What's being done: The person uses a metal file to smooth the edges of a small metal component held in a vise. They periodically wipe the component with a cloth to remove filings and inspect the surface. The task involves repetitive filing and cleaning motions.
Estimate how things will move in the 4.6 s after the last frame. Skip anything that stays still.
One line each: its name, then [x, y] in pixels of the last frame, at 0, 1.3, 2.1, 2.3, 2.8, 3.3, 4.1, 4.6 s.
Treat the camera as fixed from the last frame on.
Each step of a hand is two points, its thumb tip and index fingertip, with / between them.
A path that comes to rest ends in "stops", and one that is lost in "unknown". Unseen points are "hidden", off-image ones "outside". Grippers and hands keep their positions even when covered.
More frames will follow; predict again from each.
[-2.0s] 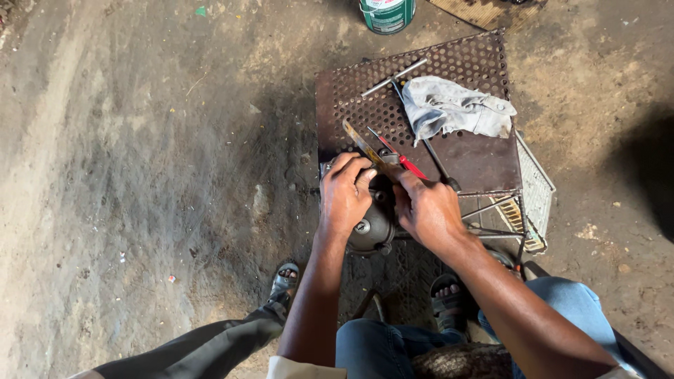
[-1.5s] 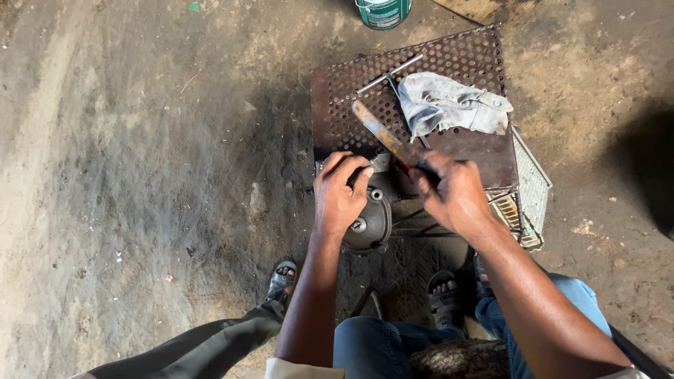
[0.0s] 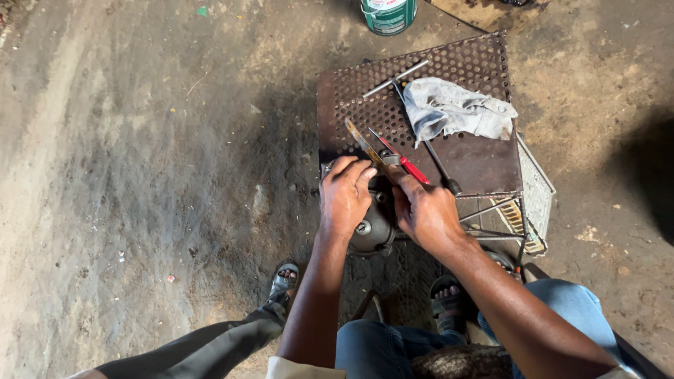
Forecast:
flat yellow and grey metal blade (file): [373, 154] [376, 156] [376, 156] [401, 127] [419, 169] [418, 171] [373, 160] [373, 160]
white-grey cloth rag: [457, 111] [457, 111] [457, 111] [457, 111] [457, 111] [457, 111] [457, 112] [631, 152]
right hand: [399, 191]/[392, 167] [399, 202]/[397, 177] [402, 197]/[403, 184] [424, 166]/[426, 149] [449, 181]/[446, 167] [439, 190]/[434, 173] [463, 106]/[459, 97] outside

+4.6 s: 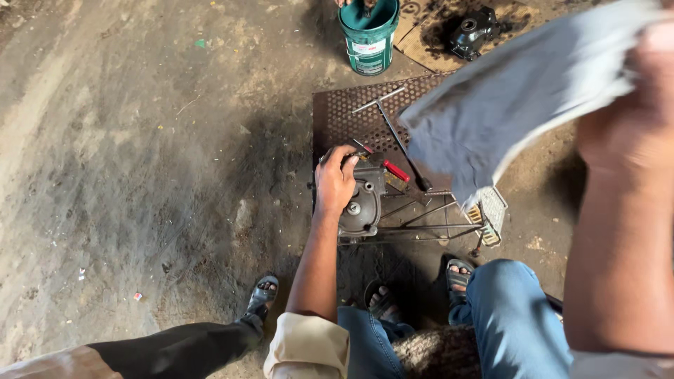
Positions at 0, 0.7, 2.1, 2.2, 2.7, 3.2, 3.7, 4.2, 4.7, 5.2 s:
white-grey cloth rag: [516, 100] [432, 264] [386, 170] [383, 175] [385, 186] [386, 174] [380, 177] [384, 184] [405, 171] [439, 107]
small metal pin-like component: [358, 155] [355, 152] [367, 154] [365, 152] [366, 160] [361, 157] [357, 157] [352, 157] [348, 157] [340, 160]
left hand: [355, 157]/[353, 150] [351, 157]/[348, 148] [357, 160]/[358, 150] [357, 161]/[362, 150] [364, 162]/[360, 156] [350, 154]/[357, 166] [370, 158]/[375, 166] [371, 159]/[381, 173] [345, 158]/[350, 166] [340, 164]/[334, 154]
right hand: [578, 78]/[573, 74] [427, 246]/[424, 245] [385, 160]/[376, 148] [385, 161]/[377, 154] [377, 171]/[379, 164] [397, 147]/[393, 145] [385, 162]/[389, 156] [388, 164]/[396, 160] [427, 125]/[422, 124] [442, 113]/[444, 99]

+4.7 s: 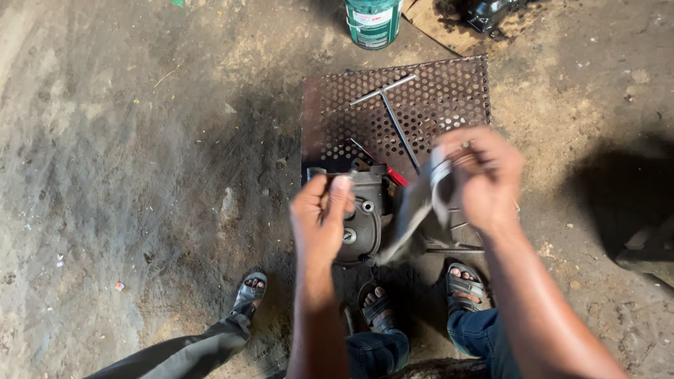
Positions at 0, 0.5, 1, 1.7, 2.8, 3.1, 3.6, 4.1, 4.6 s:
flat yellow and grey metal blade (file): [363, 166] [363, 166] [397, 191] [403, 191] [392, 162] [389, 152] [362, 162] [357, 167] [356, 163]
white-grey cloth rag: [421, 205] [469, 119] [447, 153] stops
left hand: [345, 181]/[351, 187] [338, 182]/[331, 168] [342, 183]/[339, 169] [347, 187]/[345, 176] stops
right hand: [453, 145]/[447, 144] [473, 125]/[477, 108] [411, 210]/[420, 197] [423, 211]/[428, 201] [399, 190]/[399, 198] [401, 188]/[401, 194] [391, 202]/[387, 171] [385, 207]/[382, 177] [387, 206]/[383, 175]

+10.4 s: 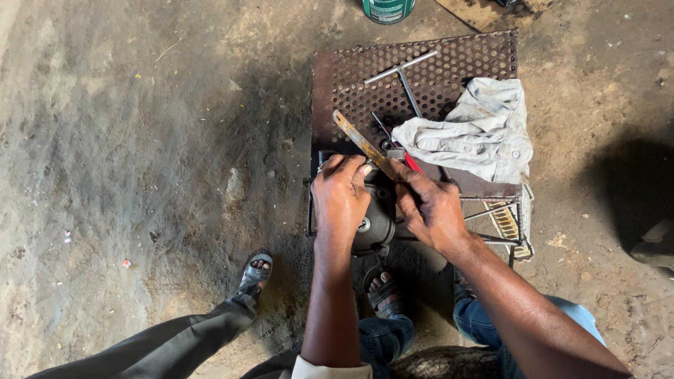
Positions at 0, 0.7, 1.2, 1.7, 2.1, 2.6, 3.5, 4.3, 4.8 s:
flat yellow and grey metal blade (file): [369, 149] [366, 150] [367, 148] [369, 152] [375, 139] [378, 138] [369, 150] stops
right hand: [404, 191]/[397, 160] [399, 195]/[390, 162] [398, 198]/[390, 163] [402, 201]/[394, 165] [404, 182]/[400, 152] [408, 171]/[408, 155] [393, 187]/[391, 166] [397, 189]/[396, 167] [396, 192]/[395, 171]

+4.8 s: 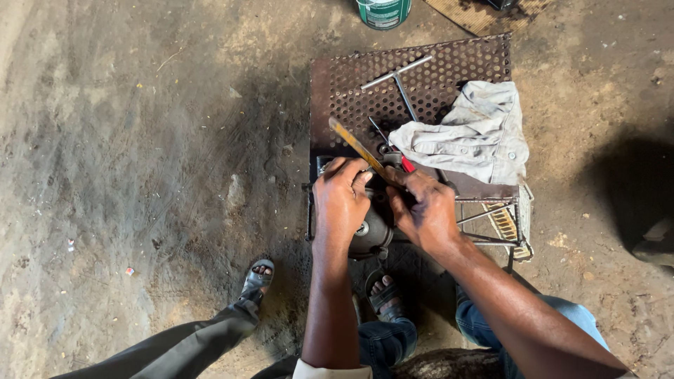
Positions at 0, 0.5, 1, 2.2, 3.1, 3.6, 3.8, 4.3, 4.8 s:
flat yellow and grey metal blade (file): [368, 156] [380, 144] [370, 154] [368, 154] [376, 147] [369, 155] [367, 154] [367, 156] [373, 152]
right hand: [394, 194]/[393, 174] [403, 182]/[408, 165] [394, 188]/[398, 165] [392, 189]/[395, 166] [404, 184]/[408, 172] [398, 188]/[397, 169] [396, 186]/[395, 166] [396, 187]/[395, 167] [402, 184]/[402, 166]

